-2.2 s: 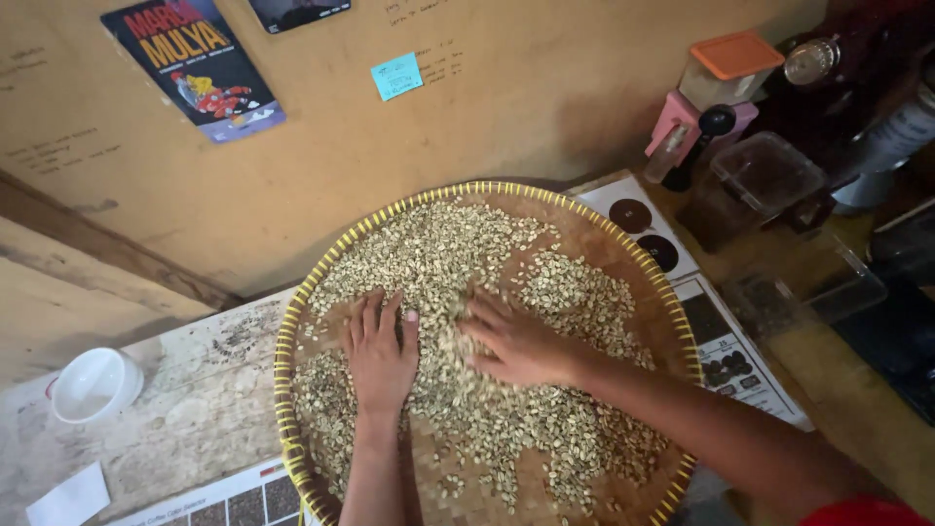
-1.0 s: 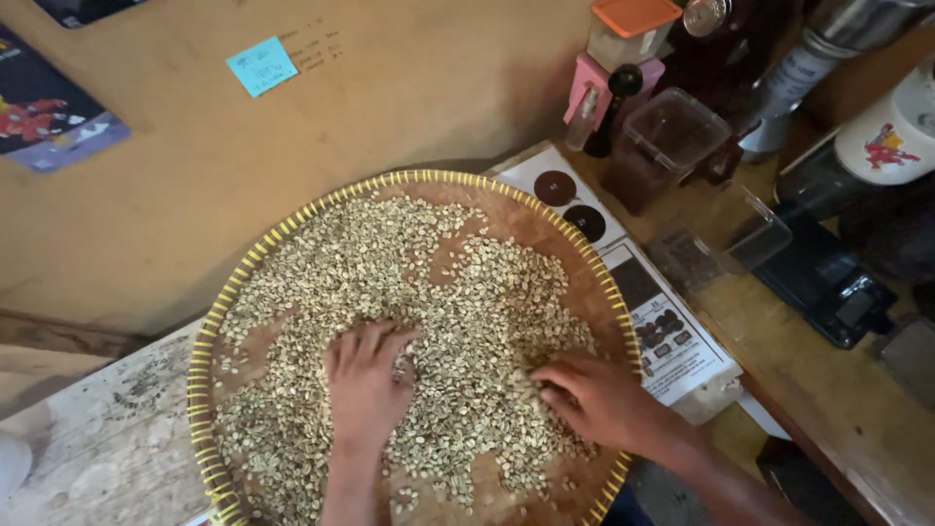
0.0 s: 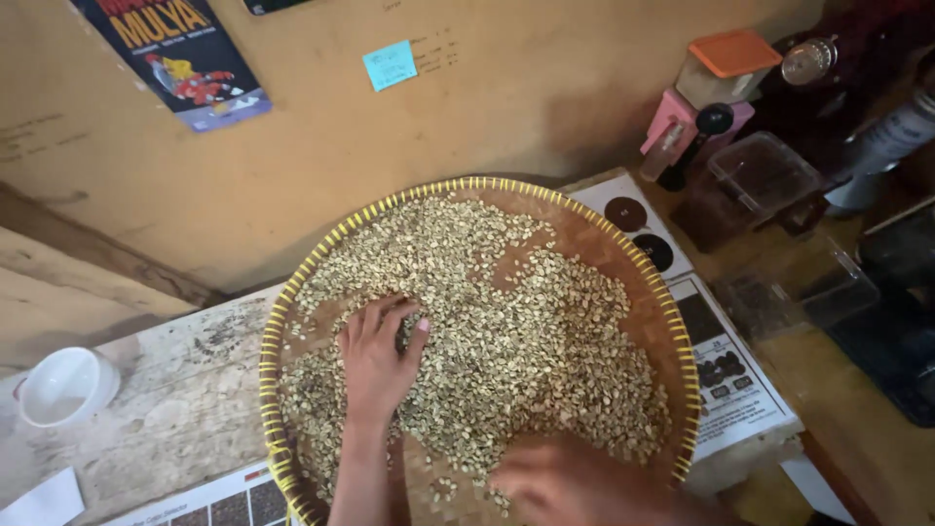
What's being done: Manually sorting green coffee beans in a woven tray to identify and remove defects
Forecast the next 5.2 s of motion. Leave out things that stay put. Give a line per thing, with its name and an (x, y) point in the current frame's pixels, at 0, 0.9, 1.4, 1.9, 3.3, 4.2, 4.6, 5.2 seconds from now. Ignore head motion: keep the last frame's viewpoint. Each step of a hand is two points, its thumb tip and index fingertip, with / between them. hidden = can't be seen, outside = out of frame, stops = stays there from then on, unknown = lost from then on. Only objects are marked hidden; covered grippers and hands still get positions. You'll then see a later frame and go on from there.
left hand: (427, 322)/(416, 304) (410, 317)/(408, 301) (388, 315)/(379, 296) (390, 318)/(380, 303) stops
right hand: (525, 497)/(500, 499) (473, 370)/(457, 361) (486, 342)/(472, 329) (473, 360)/(468, 358) (426, 361)/(434, 362) (454, 336)/(450, 351) (434, 370)/(429, 369) (434, 370)/(433, 356)

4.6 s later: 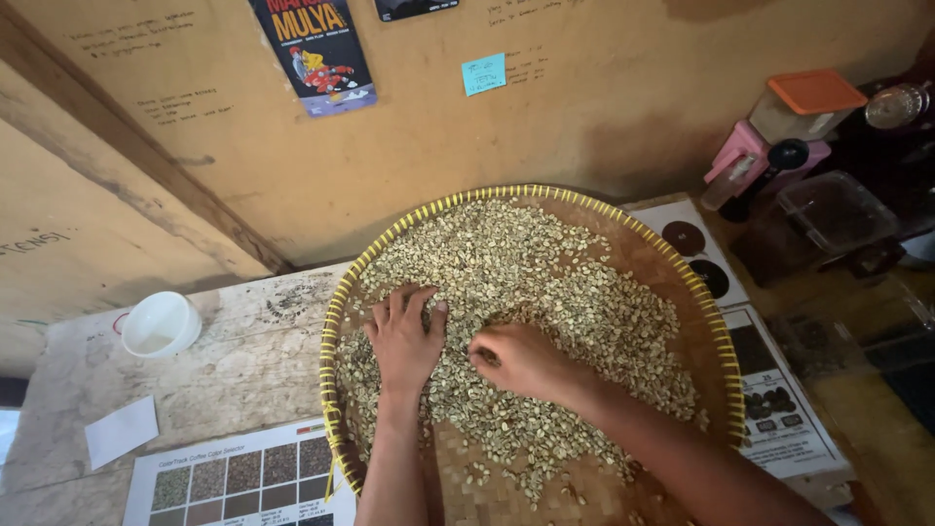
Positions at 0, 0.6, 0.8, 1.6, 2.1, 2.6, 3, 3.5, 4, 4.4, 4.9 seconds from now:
right hand: (479, 362)/(474, 360) (476, 364)/(477, 351) (483, 365)/(479, 357) (482, 353)/(484, 355) (486, 360)/(483, 357) (473, 357)/(478, 359) (502, 357)/(498, 355) (501, 363)/(486, 362) (505, 366)/(493, 373) (516, 324)/(511, 331) (902, 267)/(882, 276)

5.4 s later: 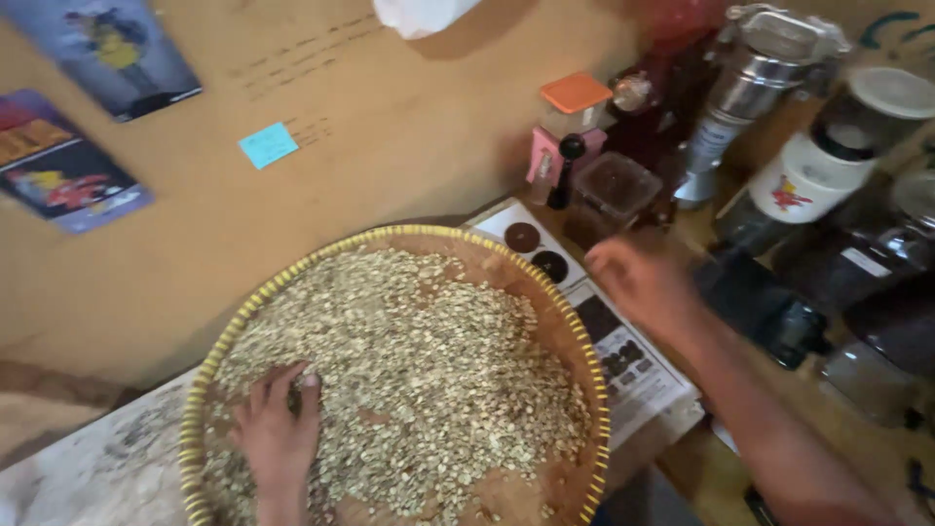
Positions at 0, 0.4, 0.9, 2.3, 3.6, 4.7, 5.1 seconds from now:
left hand: (312, 383)/(303, 365) (289, 375)/(285, 366) (277, 373)/(271, 362) (434, 389)/(426, 366) (288, 374)/(303, 349) stops
right hand: (603, 267)/(591, 261) outside outside (449, 352)/(442, 352) (423, 465)/(405, 454) (407, 453)/(416, 468) (440, 518)/outside

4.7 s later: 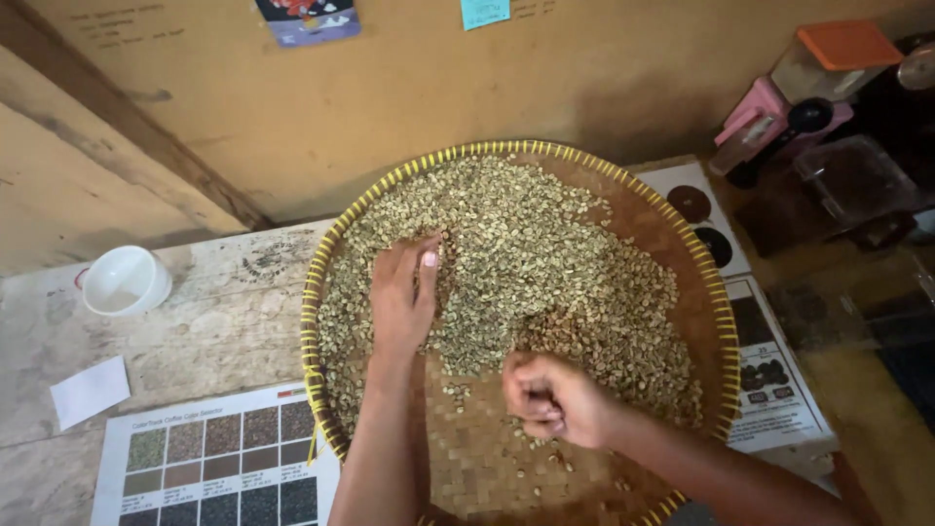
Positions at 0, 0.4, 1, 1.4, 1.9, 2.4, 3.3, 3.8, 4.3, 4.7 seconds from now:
left hand: (429, 256)/(437, 240) (428, 258)/(439, 240) (426, 255)/(436, 239) (428, 252)/(436, 240) (440, 256)/(437, 235) (445, 259)/(431, 233) (450, 266)/(440, 246) (501, 284)/(490, 271) (499, 320)/(511, 302) (594, 346)/(593, 307)
right hand: (515, 378)/(523, 397) (515, 446)/(511, 460) (513, 419)/(518, 430) (513, 333)/(503, 344) (487, 351)/(478, 337) (499, 332)/(488, 314) (517, 328)/(509, 319) (560, 273)/(561, 271) (587, 258)/(581, 259) (572, 280)/(564, 277)

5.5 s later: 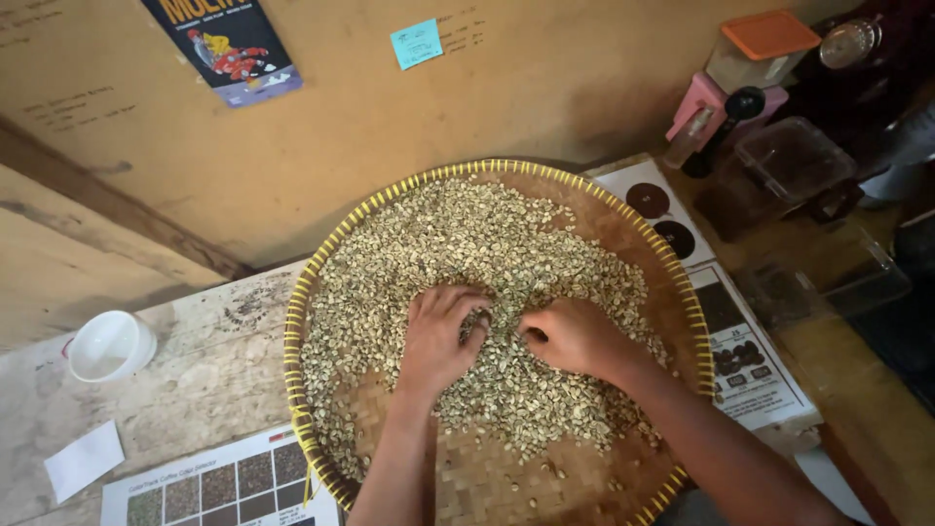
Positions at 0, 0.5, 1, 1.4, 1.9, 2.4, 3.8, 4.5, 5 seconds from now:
left hand: (486, 323)/(491, 305) (486, 317)/(489, 296) (484, 314)/(485, 294) (483, 313)/(481, 288) (449, 299)/(451, 284) (399, 282)/(402, 266) (499, 353)/(503, 326) (415, 288)/(411, 271) (416, 287)/(412, 271)
right hand: (534, 342)/(525, 339) (510, 347)/(504, 339) (648, 294)/(642, 303) (818, 255)/(802, 263) (541, 451)/(519, 423) (454, 440)/(444, 417) (572, 291)/(574, 264) (483, 258)/(481, 223) (502, 388)/(481, 371)

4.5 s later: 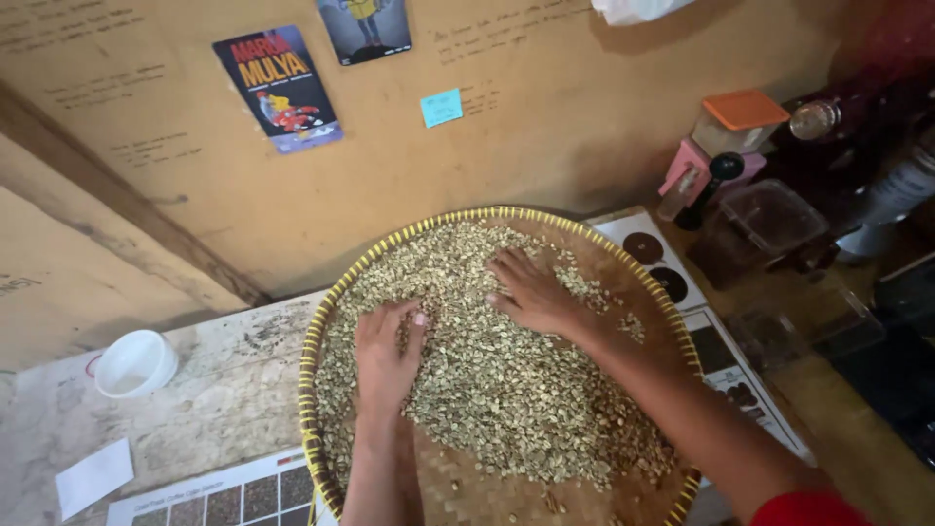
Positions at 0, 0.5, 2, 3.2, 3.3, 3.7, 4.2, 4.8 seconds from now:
left hand: (422, 317)/(420, 301) (424, 316)/(421, 301) (393, 316)/(408, 306) (335, 322)/(354, 298) (325, 324)/(345, 299) (323, 317)/(345, 298) (334, 317)/(355, 298) (340, 317)/(358, 298)
right hand: (487, 293)/(485, 261) (500, 415)/(481, 398) (501, 396)/(496, 394) (480, 478)/(481, 476) (482, 461)/(477, 465) (508, 415)/(507, 412) (437, 416)/(446, 431) (408, 386)/(405, 387)

